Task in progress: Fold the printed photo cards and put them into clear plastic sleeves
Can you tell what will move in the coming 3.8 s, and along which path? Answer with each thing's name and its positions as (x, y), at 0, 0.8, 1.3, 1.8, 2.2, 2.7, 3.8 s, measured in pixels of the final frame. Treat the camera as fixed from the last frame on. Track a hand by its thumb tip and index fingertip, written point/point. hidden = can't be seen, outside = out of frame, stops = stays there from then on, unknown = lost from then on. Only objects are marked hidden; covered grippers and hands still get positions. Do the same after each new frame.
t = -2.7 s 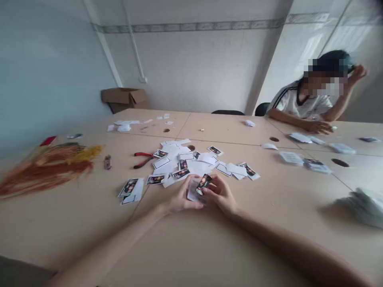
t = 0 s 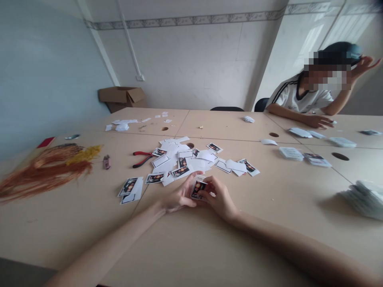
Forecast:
left hand: (198, 207)/(205, 174) (198, 206)/(206, 175) (198, 206)/(206, 175) (199, 205)/(206, 173) (198, 203)/(205, 174) (198, 197)/(205, 174) (199, 200)/(205, 175)

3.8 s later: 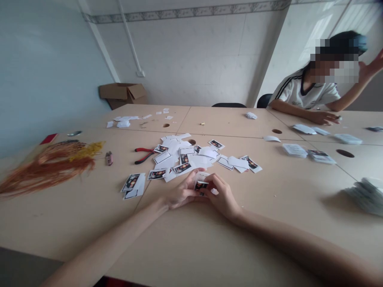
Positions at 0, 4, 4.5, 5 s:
clear plastic card case: (201, 181) (203, 188) (203, 189) (202, 192)
right hand: (206, 189)/(205, 188) (207, 179)/(211, 185) stops

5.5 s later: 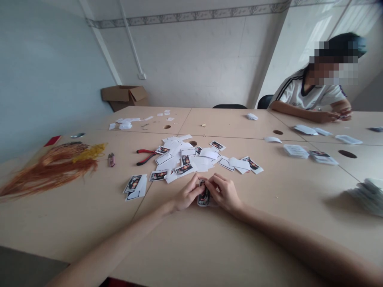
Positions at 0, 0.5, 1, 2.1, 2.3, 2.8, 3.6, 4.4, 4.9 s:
printed photo card: (203, 195) (202, 196) (203, 196) (205, 194) (205, 194) (205, 194) (204, 193) (205, 186) (208, 189)
clear plastic card case: (203, 196) (202, 198) (204, 198) (207, 197) (207, 198) (207, 197) (209, 195) (204, 180) (205, 183)
left hand: (206, 186)/(208, 182) (203, 180)/(203, 187) (205, 183)/(207, 183) (209, 194)/(211, 182) (209, 193)/(211, 183) (209, 193)/(211, 184) (209, 193)/(209, 183) (205, 185)/(197, 173) (208, 187)/(204, 178)
right hand: (208, 184)/(211, 190) (207, 186)/(209, 191) (208, 185)/(210, 191) (209, 184)/(212, 190) (209, 184)/(213, 190) (209, 184)/(213, 190) (210, 182)/(217, 184) (213, 172)/(212, 173) (212, 174)/(210, 173)

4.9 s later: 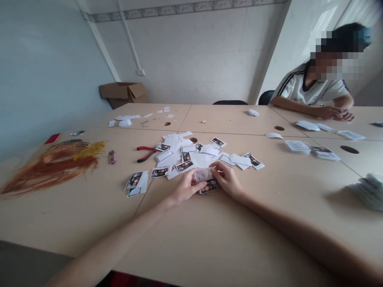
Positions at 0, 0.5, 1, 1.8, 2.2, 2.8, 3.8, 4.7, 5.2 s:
printed photo card: (208, 186) (207, 176) (206, 174) (212, 180) (211, 182) (209, 182) (208, 180) (211, 183) (212, 170)
clear plastic card case: (205, 179) (201, 174) (203, 170) (208, 173) (208, 175) (206, 175) (204, 173) (206, 178) (206, 172)
left hand: (208, 183)/(205, 174) (203, 175)/(199, 165) (207, 182)/(201, 160) (208, 184)/(205, 164) (208, 184)/(206, 167) (207, 182)/(205, 166) (204, 176)/(202, 163) (207, 182)/(204, 163) (208, 183)/(207, 169)
right hand: (213, 170)/(210, 170) (207, 178)/(207, 169) (209, 175)/(207, 174) (206, 181)/(209, 177) (205, 180)/(211, 181) (208, 176)/(215, 183) (216, 165)/(216, 182) (213, 168)/(213, 179) (214, 169)/(212, 162)

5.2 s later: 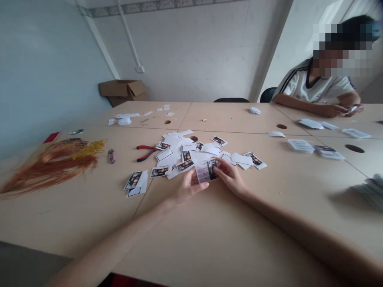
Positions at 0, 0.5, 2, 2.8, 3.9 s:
printed photo card: (213, 169) (211, 179) (208, 175) (208, 173) (212, 175)
clear plastic card case: (207, 171) (211, 189) (206, 183) (206, 181) (212, 182)
left hand: (209, 183)/(208, 169) (210, 185)/(212, 179) (204, 172)/(209, 170) (202, 172)/(205, 171) (211, 186)/(206, 182)
right hand: (215, 168)/(213, 161) (209, 181)/(209, 179) (211, 168)/(210, 180) (210, 174)/(203, 174) (207, 183)/(214, 173)

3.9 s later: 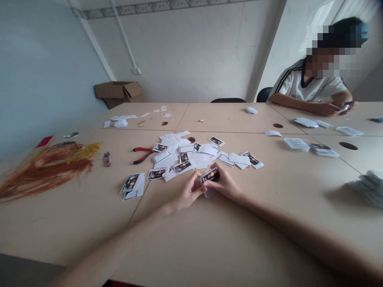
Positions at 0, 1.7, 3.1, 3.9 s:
printed photo card: (209, 177) (205, 174) (202, 184) (204, 185)
clear plastic card case: (209, 184) (206, 183) (207, 188) (208, 193)
left hand: (208, 189)/(203, 184) (200, 174)/(203, 173) (203, 182)/(200, 187) (203, 180)/(199, 189)

